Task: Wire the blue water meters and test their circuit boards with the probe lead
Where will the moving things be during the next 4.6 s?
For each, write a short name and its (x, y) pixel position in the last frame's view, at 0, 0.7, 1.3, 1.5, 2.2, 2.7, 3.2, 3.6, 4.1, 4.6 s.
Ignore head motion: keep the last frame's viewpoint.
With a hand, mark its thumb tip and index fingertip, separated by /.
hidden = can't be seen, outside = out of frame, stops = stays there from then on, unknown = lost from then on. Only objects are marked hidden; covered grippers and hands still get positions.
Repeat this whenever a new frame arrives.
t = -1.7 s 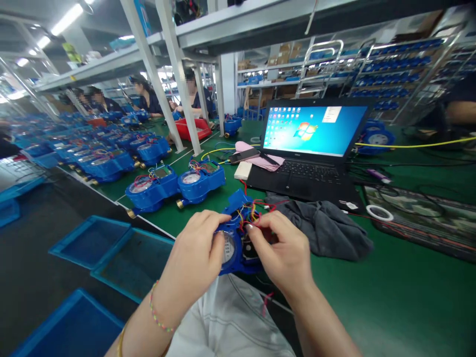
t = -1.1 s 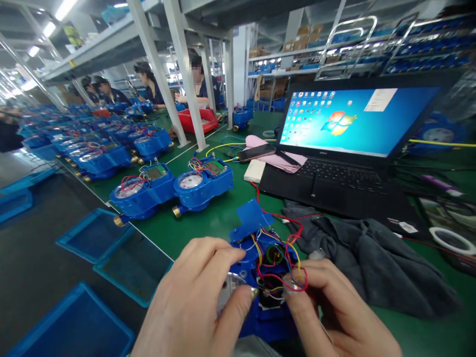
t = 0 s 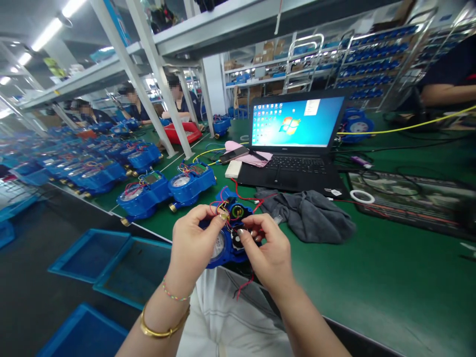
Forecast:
open blue water meter with wires: (227, 236) (226, 240) (221, 238) (219, 237) (221, 237) (215, 239) (216, 240) (218, 239) (224, 239) (224, 239)
left hand: (225, 213)/(224, 220) (225, 210)/(225, 220) (222, 210)/(221, 223) (221, 209)/(218, 224) (221, 211)/(216, 226) (218, 217)/(214, 224) (214, 218)/(213, 227) (218, 219)/(213, 227) (219, 216)/(216, 222) (220, 219)/(222, 221)
right hand: (244, 230)/(243, 227) (232, 228)/(226, 225) (229, 224)/(224, 229) (230, 224)/(224, 228) (231, 227)/(227, 233) (226, 225)/(221, 227) (222, 232)/(215, 237) (227, 228)/(225, 235) (244, 227)/(238, 232) (244, 226)/(236, 230)

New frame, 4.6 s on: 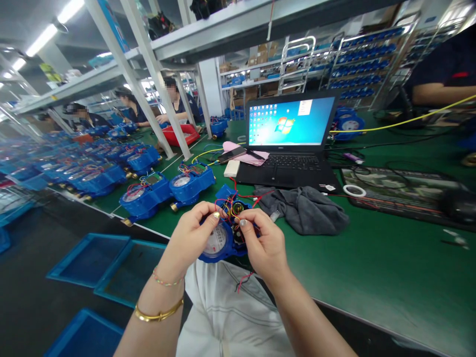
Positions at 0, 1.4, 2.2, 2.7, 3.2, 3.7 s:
open blue water meter with wires: (225, 233) (223, 234) (216, 238) (223, 223) (222, 237) (221, 238)
right hand: (244, 220)/(236, 224) (231, 226)/(230, 224) (224, 225)/(224, 226) (223, 218)/(227, 230) (226, 237)/(226, 229) (232, 232)/(236, 220)

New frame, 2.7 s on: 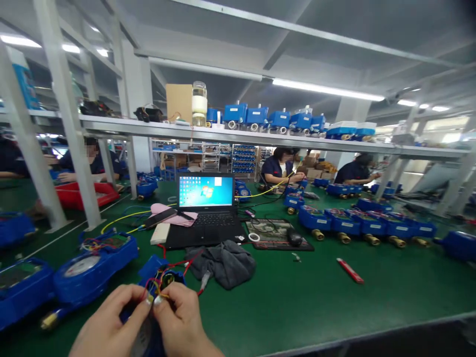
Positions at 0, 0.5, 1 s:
open blue water meter with wires: (152, 312) (152, 334) (150, 335)
left hand: (147, 301)/(144, 304) (145, 307)/(147, 311) (146, 304)/(148, 295)
right hand: (154, 304)/(158, 320) (157, 331)/(157, 320) (166, 319)/(169, 300)

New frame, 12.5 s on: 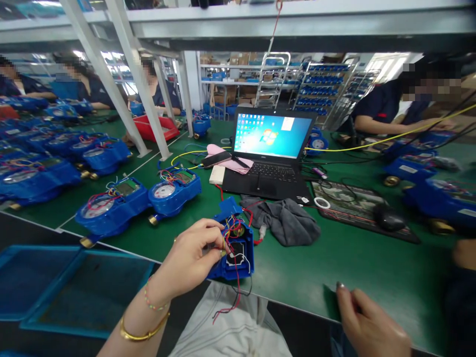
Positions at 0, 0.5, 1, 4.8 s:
left hand: (219, 250)/(226, 257) (222, 246)/(220, 251) (218, 243)/(218, 250) (222, 250)/(227, 256)
right hand: (343, 289)/(357, 318) (343, 283)/(349, 308) (343, 283)/(347, 307) (248, 241)/(238, 238)

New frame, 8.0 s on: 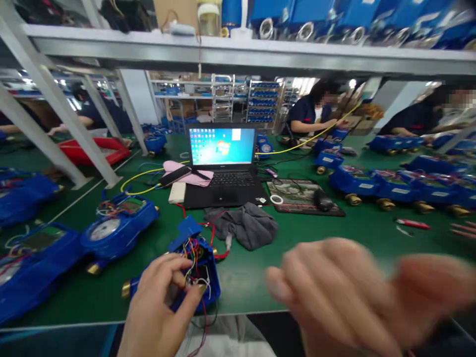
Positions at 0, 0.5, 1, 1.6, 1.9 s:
red probe lead: (208, 225) (208, 225) (208, 225) (225, 216) (230, 217)
left hand: (193, 281)/(187, 271) (190, 275)/(187, 265) (186, 268)/(172, 253) (192, 275)/(202, 260) (192, 276)/(193, 265)

